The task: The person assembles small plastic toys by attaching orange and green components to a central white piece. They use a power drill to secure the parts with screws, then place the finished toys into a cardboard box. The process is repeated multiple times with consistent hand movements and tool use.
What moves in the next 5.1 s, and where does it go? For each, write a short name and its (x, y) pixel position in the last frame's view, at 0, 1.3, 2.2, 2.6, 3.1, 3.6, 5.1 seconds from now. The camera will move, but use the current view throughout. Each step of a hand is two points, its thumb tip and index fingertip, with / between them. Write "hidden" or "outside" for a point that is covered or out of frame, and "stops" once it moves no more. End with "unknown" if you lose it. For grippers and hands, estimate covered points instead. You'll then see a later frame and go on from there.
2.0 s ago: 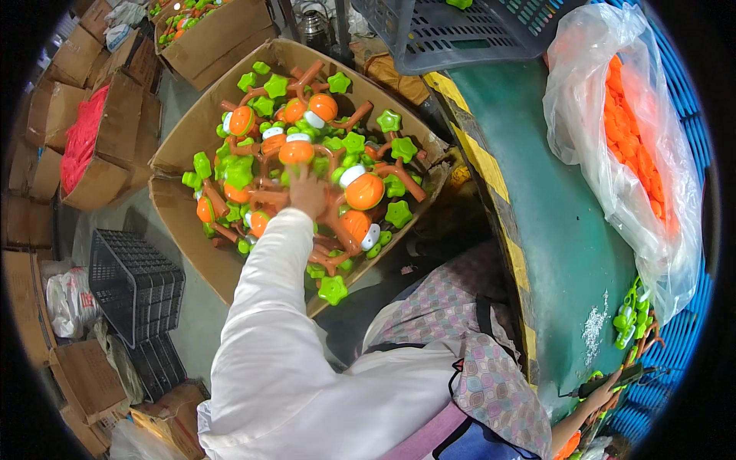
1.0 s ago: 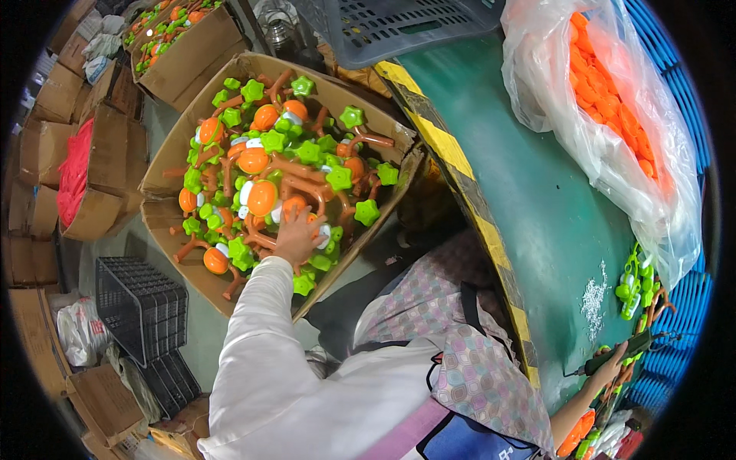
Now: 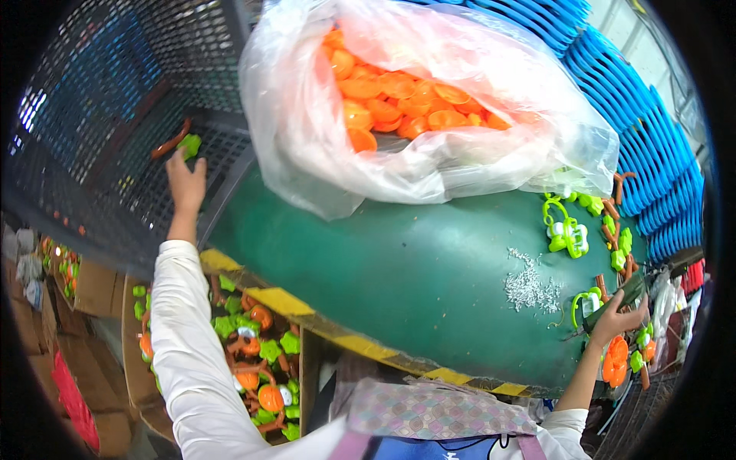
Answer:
clear plastic bag of orange shells: (420, 109) (438, 70) (463, 92) (459, 73) (508, 89) (465, 98) (439, 108)
brown branch with green star: (177, 141) (195, 155) (437, 207) stops
green ring with white eye piece: hidden (477, 160) (477, 160) (495, 183) (528, 214) stops
left hand: (203, 159)/(187, 146) (196, 166)/(194, 145) (446, 108)/(435, 63) (463, 55)/(432, 27) (521, 148)/(520, 123) (491, 89)/(519, 82) (434, 235)/(445, 203)
right hand: (621, 290)/(641, 294) (450, 8)/outside (440, 201)/(440, 186) (472, 208)/(478, 172) (552, 111)/(572, 100) (537, 100)/(544, 89) (521, 40)/(516, 38)

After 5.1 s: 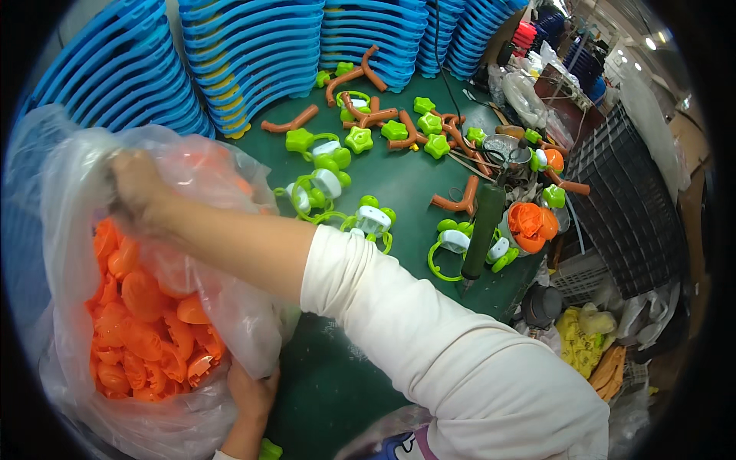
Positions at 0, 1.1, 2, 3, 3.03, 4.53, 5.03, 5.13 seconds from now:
brown branch with green star: hidden hidden hidden (350, 189) (344, 193) (355, 216) stops
brown branch with green star: (290, 127) (290, 127) (289, 265) (256, 325) stops
brown branch with green star: hidden hidden hidden (372, 237) (366, 247) (331, 262) stops
brown branch with green star: (336, 82) (350, 86) (290, 209) (280, 217) stops
brown branch with green star: (366, 67) (382, 68) (322, 192) (306, 208) stops
brown branch with green star: (414, 138) (414, 138) (405, 222) (393, 259) (393, 259) hidden hidden hidden
green ring with white eye piece: (355, 106) (355, 106) (308, 226) (294, 256) stops
thin wooden stick: hidden hidden (424, 177) (424, 177) (424, 177) (372, 328) (603, 199) (603, 163)
left hand: (275, 365)/(249, 343) (332, 137)/(313, 110) (305, 276)/(301, 250) (281, 383)/(264, 364) (278, 388)/(260, 370) outside/(349, 456) (420, 409)/(424, 392) (418, 412)/(425, 395)
right hand: (110, 155)/(103, 169) (364, 79)/(373, 70) (332, 225)/(327, 219) (377, 216)/(356, 200) (369, 225)/(347, 208) (467, 304)/(452, 301) (622, 205)/(617, 206) (617, 169)/(610, 175)

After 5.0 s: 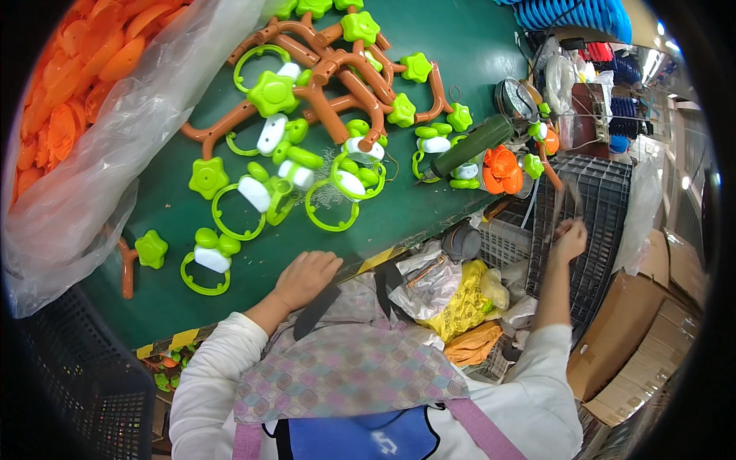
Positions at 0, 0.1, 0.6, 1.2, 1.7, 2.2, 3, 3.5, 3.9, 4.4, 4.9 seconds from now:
brown branch with green star: (128, 255) (128, 255) (128, 255) (128, 255) (128, 255) (128, 255) (147, 306) (268, 325) (275, 324) (258, 305) (258, 303)
green ring with white eye piece: (360, 161) (360, 161) (360, 161) (360, 161) (355, 155) (390, 197) (289, 248) (281, 264) (283, 259) (285, 242) (299, 249)
green ring with white eye piece: (339, 197) (339, 197) (339, 197) (339, 197) (334, 196) (295, 179) (301, 187) stops
thin wooden stick: (567, 201) (586, 178) hidden hidden hidden hidden hidden hidden hidden hidden hidden
left hand: (329, 277)/(339, 261) (326, 280)/(339, 265) (333, 290)/(346, 277) (331, 273)/(341, 257) (328, 231)/(339, 222) (304, 212)/(304, 200) (150, 303)/(148, 284) (281, 317)/(259, 311) (285, 322)/(267, 338) (273, 291)/(266, 284) (276, 284)/(269, 277)
right hand: (578, 220)/(574, 217) (593, 193)/(584, 191) (387, 275)/(388, 266) (377, 228)/(378, 221) (357, 174)/(362, 165) (383, 235)/(391, 236) (323, 273)/(312, 273) (304, 302)/(293, 285) (296, 304)/(280, 296) (308, 265)/(296, 265) (311, 283)/(300, 282)

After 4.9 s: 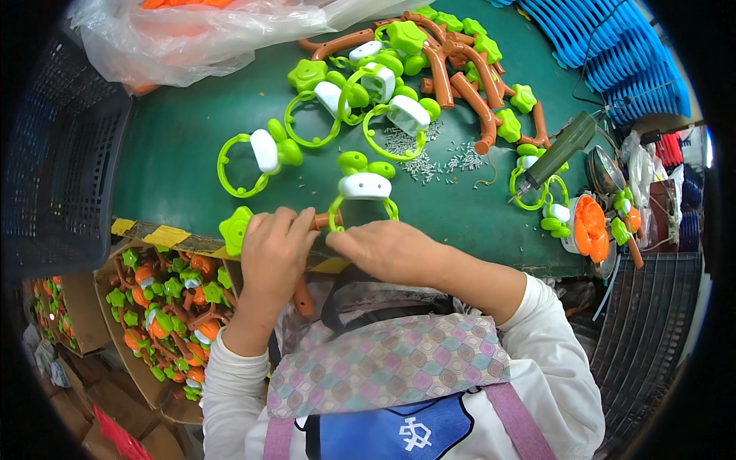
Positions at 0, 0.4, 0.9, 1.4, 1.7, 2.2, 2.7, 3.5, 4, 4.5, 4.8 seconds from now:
brown branch with green star: (279, 233) (285, 217) (293, 232) (296, 229) (296, 229) (296, 229) (296, 229) (296, 229) (292, 228) stops
brown branch with green star: (486, 117) (486, 117) (481, 121) (414, 148) (263, 104) (214, 129) stops
brown branch with green star: (478, 60) (478, 60) (478, 60) (478, 60) (478, 60) (475, 78) (456, 219) (455, 232) (442, 222) (428, 203) (425, 201)
green ring with white eye piece: (365, 195) (350, 185) (359, 193) (359, 193) (359, 193) (359, 193) (359, 193) (359, 193) (354, 189) (357, 199) (356, 199)
left hand: (312, 233)/(311, 212) (322, 226)/(329, 197) (339, 253)/(342, 229) (363, 200)/(370, 160) (266, 135)/(251, 105) (205, 132)/(182, 113) (393, 257)/(384, 216) (396, 279)/(389, 258) (344, 245)/(350, 233) (348, 256)/(357, 242) (346, 255)/(352, 241)
right hand: (353, 258)/(342, 246) (347, 251)/(334, 238) (495, 144)/(489, 110) (438, 204)/(439, 174) (426, 103)/(438, 67) (465, 99)/(469, 57) (430, 238)/(432, 202) (422, 244)/(427, 220) (419, 225)/(419, 219) (408, 204)/(407, 201) (415, 209)/(425, 184)

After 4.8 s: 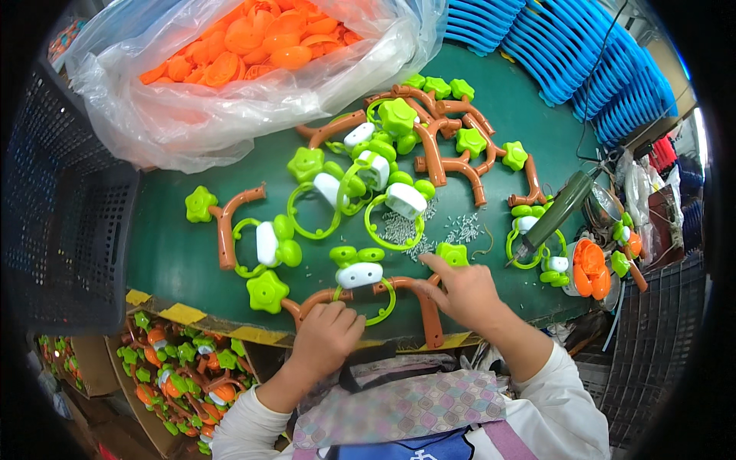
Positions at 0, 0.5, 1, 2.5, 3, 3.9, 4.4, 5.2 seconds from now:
brown branch with green star: (301, 312) (303, 323) (303, 317) (303, 313) (304, 308) (266, 310) (258, 316) (258, 302)
brown branch with green star: (425, 289) (425, 289) (425, 289) (425, 289) (425, 289) (406, 323) (390, 312) (389, 307)
green ring with white eye piece: (361, 284) (363, 297) (359, 287) (357, 274) (360, 272) (330, 286) (325, 301) (318, 286)
orange plastic back shell: hidden hidden (317, 71) (376, 337) (361, 300) (336, 316) (323, 323) (320, 313)
orange plastic face shell: hidden hidden hidden hidden hidden hidden (296, 62) (328, 278)
left hand: (354, 333)/(360, 320) (355, 340)/(365, 328) (365, 335)/(365, 322) (326, 314)/(355, 302) (356, 339)/(353, 329) (335, 321)/(312, 290) (319, 330)/(308, 302) (323, 322)/(312, 285)
right hand: (417, 288)/(425, 262) (321, 30)/(312, 19) (331, 94)/(324, 92) (423, 356)/(409, 349) (392, 331)/(382, 320) (303, 311)/(302, 296) (300, 61)/(306, 42) (355, 295)/(328, 244)

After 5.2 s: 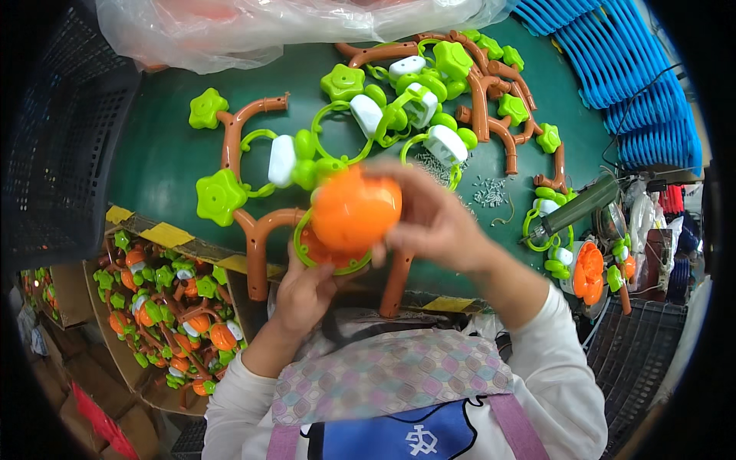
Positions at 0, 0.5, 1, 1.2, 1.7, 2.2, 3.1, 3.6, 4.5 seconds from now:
brown branch with green star: (256, 229) (263, 246) (271, 237) (275, 228) (321, 186) (322, 171) stops
brown branch with green star: (403, 255) (414, 270) (412, 280) (421, 295) (398, 300) stops
green ring with white eye piece: (328, 219) (351, 209) (365, 211) (382, 215) (395, 224) (385, 214) (393, 211) (394, 211) (388, 211)
orange plastic face shell: (355, 210) (373, 266) (355, 257) (361, 258) (370, 244) (365, 233) (369, 231) (369, 231) (368, 237)
left hand: (329, 260)/(320, 217) (345, 277)/(328, 225) (341, 279)/(339, 226) (352, 280)/(348, 227) (372, 239)/(364, 213) (367, 231)/(354, 201) (373, 229)/(362, 202) (375, 229)/(361, 201) (369, 243)/(355, 201)
right hand: (386, 236)/(361, 171) (387, 295)/(385, 257) (381, 295)/(358, 256) (384, 289)/(369, 252) (405, 259)/(392, 215) (429, 202)/(435, 193) (388, 261)/(393, 254) (389, 260)/(392, 255) (395, 238)/(405, 222)

